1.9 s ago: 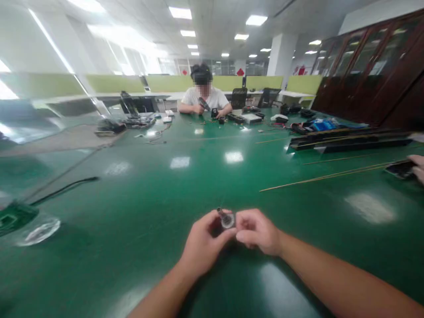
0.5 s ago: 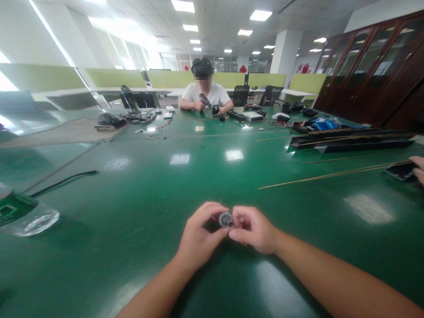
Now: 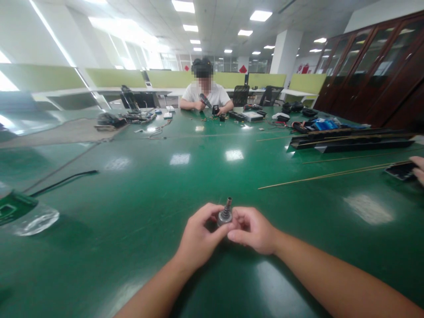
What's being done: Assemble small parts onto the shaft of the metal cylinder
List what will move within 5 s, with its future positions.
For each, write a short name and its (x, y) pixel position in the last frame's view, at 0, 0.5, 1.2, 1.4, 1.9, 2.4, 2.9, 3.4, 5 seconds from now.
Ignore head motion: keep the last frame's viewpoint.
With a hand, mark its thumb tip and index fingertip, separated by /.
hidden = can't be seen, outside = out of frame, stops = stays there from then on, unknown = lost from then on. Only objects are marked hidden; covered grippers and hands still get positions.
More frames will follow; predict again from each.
metal cylinder with shaft: (226, 215) (217, 209) (222, 211) (223, 213) (223, 212) (223, 210) (222, 210) (219, 208) (196, 196)
left hand: (232, 223)/(229, 216) (224, 214)/(219, 205) (226, 217)/(223, 204) (226, 218)/(224, 208) (228, 218)/(227, 208) (227, 216)/(226, 206) (226, 214)/(224, 205) (224, 211)/(222, 203) (201, 194)/(194, 197)
right hand: (226, 237)/(237, 231) (232, 219)/(233, 204) (233, 219)/(227, 210) (232, 220)/(228, 213) (232, 216)/(231, 215) (233, 214)/(232, 214) (233, 213)/(233, 212) (233, 212)/(233, 211) (245, 194)/(243, 210)

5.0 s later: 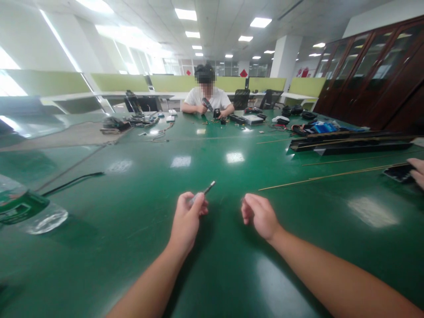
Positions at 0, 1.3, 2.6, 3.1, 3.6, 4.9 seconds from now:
right hand: (245, 195)/(244, 211) (236, 199)/(237, 214) (218, 251)/(221, 244) (219, 251)/(222, 244) (221, 246)/(225, 242) (230, 226)/(223, 217)

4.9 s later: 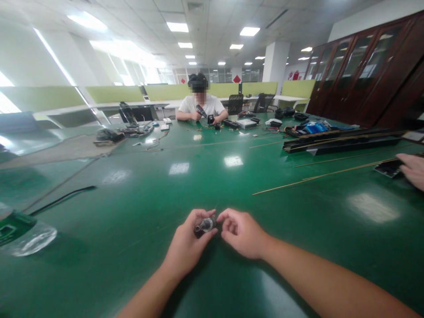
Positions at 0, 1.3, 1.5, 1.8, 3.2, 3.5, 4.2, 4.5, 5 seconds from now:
metal cylinder with shaft: (206, 225) (209, 225) (208, 224) (207, 221) (208, 223) (211, 224) (219, 230) stops
left hand: (215, 228)/(210, 220) (216, 230)/(213, 220) (216, 231)/(211, 220) (214, 227)/(210, 218) (212, 229)/(213, 214) (213, 230)/(212, 219) (222, 237)/(221, 227) (220, 237)/(220, 226) (219, 234)/(219, 224)
right hand: (224, 234)/(218, 225) (225, 235)/(218, 223) (225, 237)/(218, 224) (232, 220)/(234, 219) (269, 236)/(264, 221) (227, 229)/(219, 215) (226, 234)/(222, 230) stops

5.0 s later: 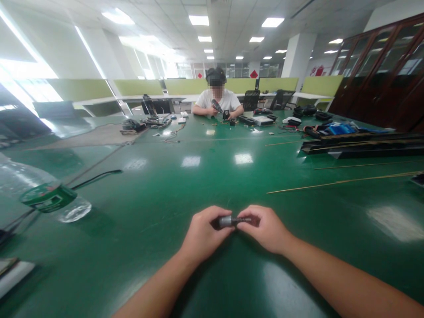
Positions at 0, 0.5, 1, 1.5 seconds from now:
metal cylinder with shaft: (230, 221) (227, 219) (225, 217) (222, 214)
left hand: (232, 227)/(232, 217) (227, 224)/(228, 215) (226, 222)/(226, 213) (225, 218)/(223, 209)
right hand: (239, 226)/(237, 223) (241, 222)/(239, 220) (242, 221)/(241, 218) (243, 215)/(244, 216)

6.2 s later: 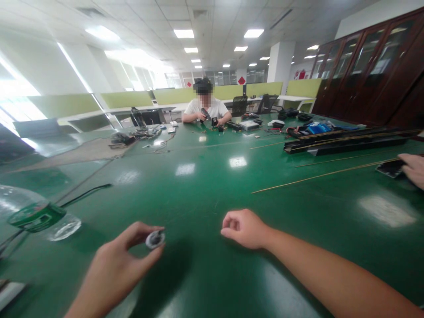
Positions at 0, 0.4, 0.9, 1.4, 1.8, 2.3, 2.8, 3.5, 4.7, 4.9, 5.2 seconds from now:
metal cylinder with shaft: (156, 238) (216, 214) (221, 216) (220, 215) (224, 214) (224, 214) (225, 214) (225, 216) (222, 213) stops
left hand: (166, 243)/(161, 234) (221, 217)/(217, 213) (226, 221)/(224, 215) (225, 219)/(223, 211) (227, 221)/(224, 215) (227, 219)/(227, 209) (226, 219)/(227, 210) (227, 221)/(228, 212) (223, 218)/(225, 209) stops
right hand: (223, 233)/(225, 231) (233, 221)/(226, 209) (231, 226)/(232, 223) (232, 227)/(229, 222) (233, 215)/(231, 207) (232, 218)/(229, 214) (231, 219)/(226, 217) (229, 220)/(226, 219) (230, 217)/(229, 217) stops

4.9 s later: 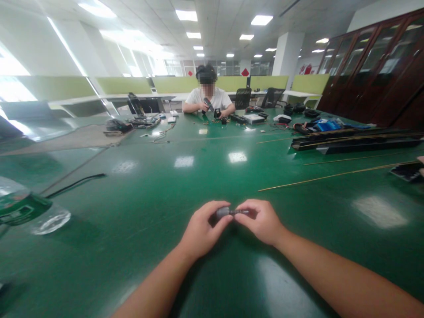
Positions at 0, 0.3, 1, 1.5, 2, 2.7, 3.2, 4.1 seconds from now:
metal cylinder with shaft: (227, 212) (226, 211) (225, 211) (224, 210) (222, 210) (221, 209) (219, 207) (192, 202)
left hand: (229, 217)/(230, 207) (229, 216)/(229, 207) (228, 214)/(228, 205) (226, 213)/(226, 206) (225, 212)/(225, 205) (223, 210)/(223, 204) (221, 209)/(221, 204) (206, 208)/(198, 198)
right hand: (236, 216)/(235, 216) (236, 216)/(235, 215) (236, 216)/(235, 212) (236, 215)/(235, 212) (236, 216)/(235, 213) (236, 215)/(235, 212) (236, 214)/(236, 212) (237, 206)/(239, 217)

